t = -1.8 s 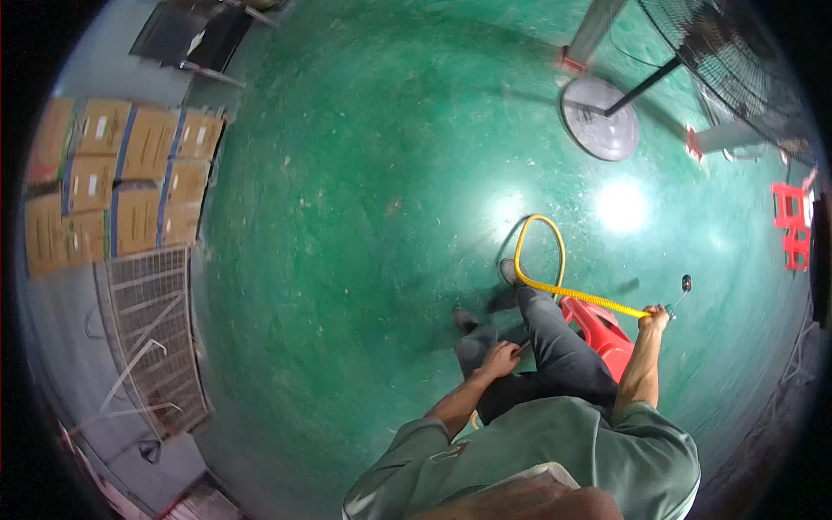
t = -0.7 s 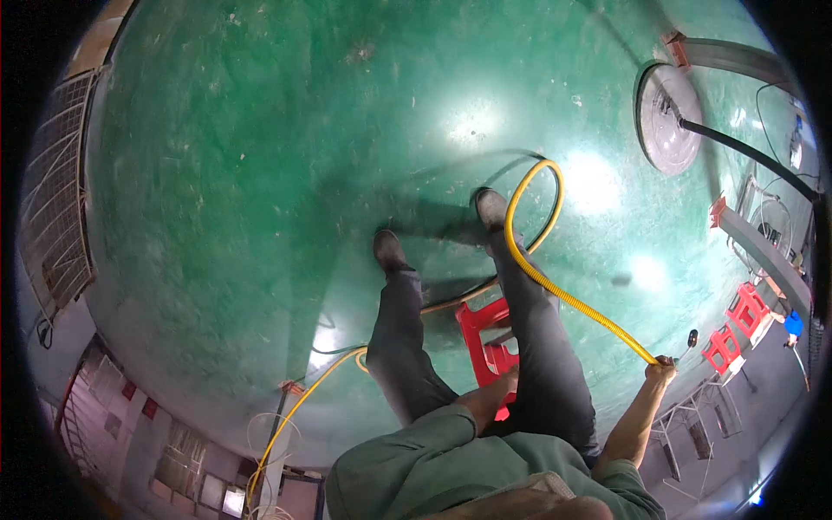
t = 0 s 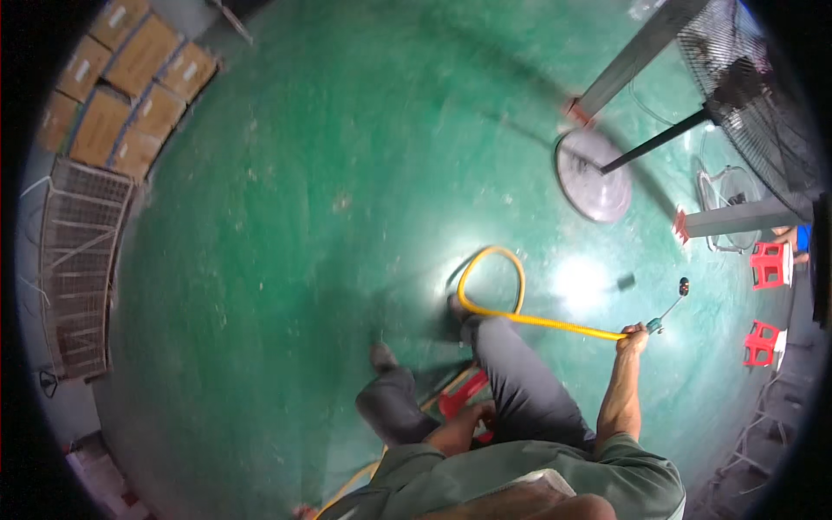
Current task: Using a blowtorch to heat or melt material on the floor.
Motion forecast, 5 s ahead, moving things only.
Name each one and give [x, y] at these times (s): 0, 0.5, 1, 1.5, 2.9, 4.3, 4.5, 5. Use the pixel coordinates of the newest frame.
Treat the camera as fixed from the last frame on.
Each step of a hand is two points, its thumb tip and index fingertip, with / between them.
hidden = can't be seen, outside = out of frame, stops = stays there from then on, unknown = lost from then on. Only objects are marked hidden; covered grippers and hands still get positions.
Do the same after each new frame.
gas blowtorch with yellow hose: [659, 321] [650, 326] [660, 340] [662, 351] [644, 328] [621, 373] [602, 353] [596, 337]
red plastic stool: [465, 394] [501, 405] [549, 418] [609, 430] [436, 364] hidden hidden [461, 350]
left hand: [502, 407]/[501, 398] [579, 328]/[584, 304] [614, 375]/[623, 357] [596, 370]/[598, 352] [456, 384]/[456, 382] [568, 325]/[576, 309] [539, 307]/[555, 274] [425, 325]/[417, 291]
right hand: [642, 321]/[639, 328] [624, 314]/[621, 317] [636, 339]/[625, 339] [647, 340]/[642, 348] [627, 310]/[625, 320] [615, 332]/[602, 337] [590, 312]/[578, 304] [572, 305]/[561, 301]

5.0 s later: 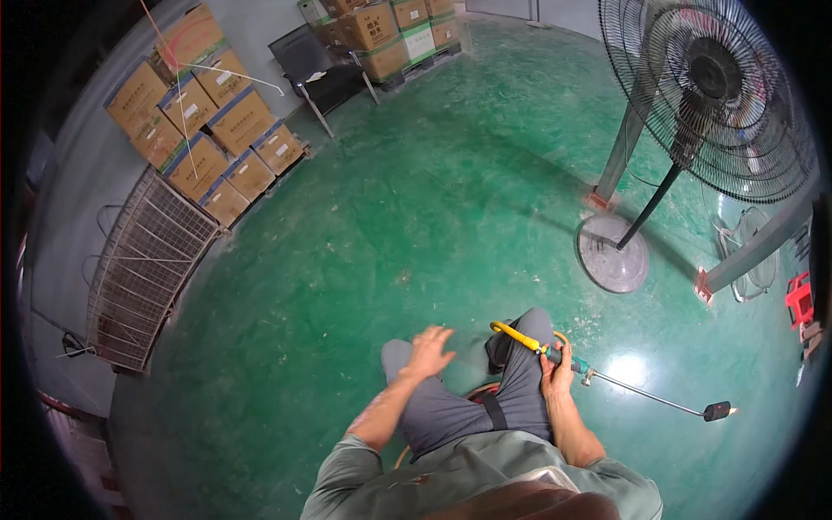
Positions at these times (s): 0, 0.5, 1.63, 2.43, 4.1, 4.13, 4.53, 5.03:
left hand: [454, 356]/[451, 330] [416, 347]/[406, 343] [413, 343]/[402, 344] stops

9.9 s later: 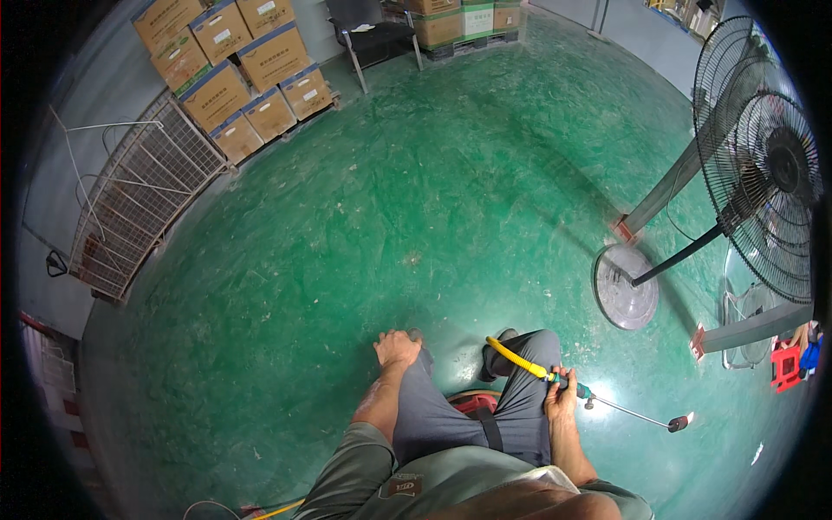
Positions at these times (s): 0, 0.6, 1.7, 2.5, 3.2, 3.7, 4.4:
gas blowtorch with yellow hose: [594, 396] [593, 396] [594, 396] [591, 394] [594, 399] [585, 407] [580, 414]
right hand: [574, 369]/[565, 367] [574, 369]/[566, 368] [576, 365]/[570, 364] [570, 362]/[563, 359] [577, 366]/[562, 366] [551, 393]/[552, 394] [540, 388]/[550, 366]

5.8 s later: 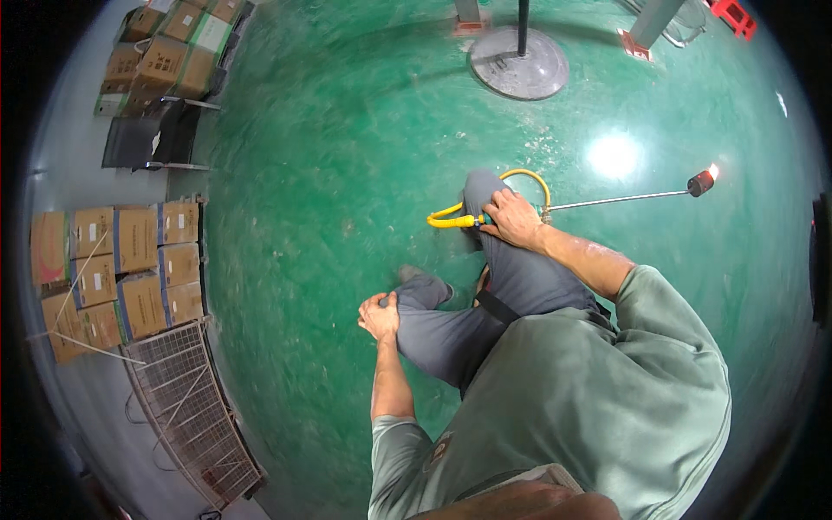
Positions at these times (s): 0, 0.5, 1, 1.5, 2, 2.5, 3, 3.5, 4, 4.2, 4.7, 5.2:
gas blowtorch with yellow hose: [550, 209] [548, 207] [545, 207] [547, 208] [543, 202] [469, 148] [396, 179] [361, 220] [355, 228] [356, 224] stops
left hand: [395, 293]/[384, 295] [394, 292]/[386, 296] [393, 292]/[386, 297] [394, 292]/[389, 297] [394, 292]/[389, 297] [396, 288]/[389, 292] [393, 205]/[414, 203] [380, 219]/[389, 219] [381, 230]/[386, 232] stops
right hand: [484, 230]/[489, 211] [492, 218]/[491, 213] [491, 219]/[489, 213] [492, 219]/[490, 213] [490, 219]/[485, 213] [456, 203]/[453, 199] [422, 234]/[417, 235] [414, 225]/[391, 225] [347, 219]/[358, 205] [354, 218]/[364, 209] [352, 220]/[360, 217] [359, 218]/[367, 197]

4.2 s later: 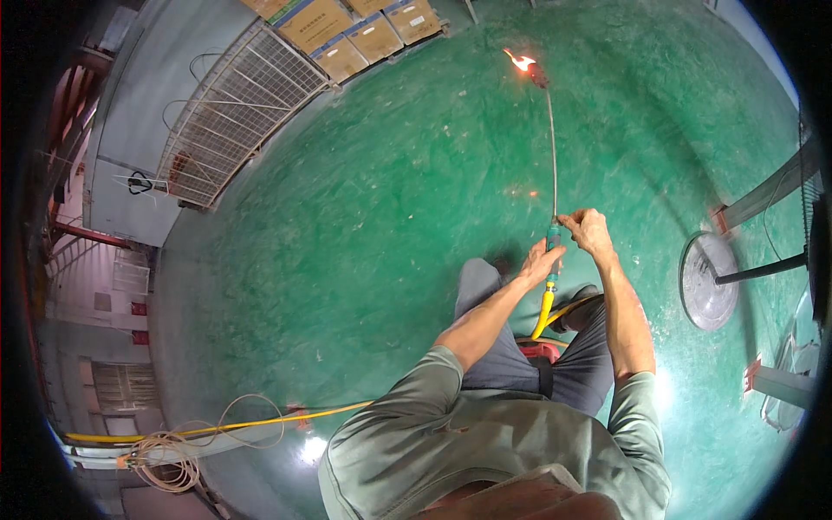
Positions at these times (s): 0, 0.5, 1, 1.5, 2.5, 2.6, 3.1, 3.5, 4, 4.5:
gas blowtorch with yellow hose: [554, 220] [556, 221] [560, 218] [567, 192] [568, 181] [565, 187] [559, 244] [563, 258] [574, 258] [574, 257]
left hand: [562, 247]/[558, 250] [564, 247]/[560, 248] [566, 243]/[563, 247] [560, 215]/[561, 219] [497, 276]/[492, 266] [495, 275]/[490, 265] [490, 278]/[484, 271] stops
right hand: [561, 216]/[569, 221] [561, 218]/[564, 223] [564, 223]/[579, 218] [559, 215]/[569, 229] [587, 227]/[596, 214] [592, 227]/[598, 216] [588, 269]/[592, 266] [591, 283]/[592, 278] [594, 287]/[601, 277] [594, 287]/[601, 277]

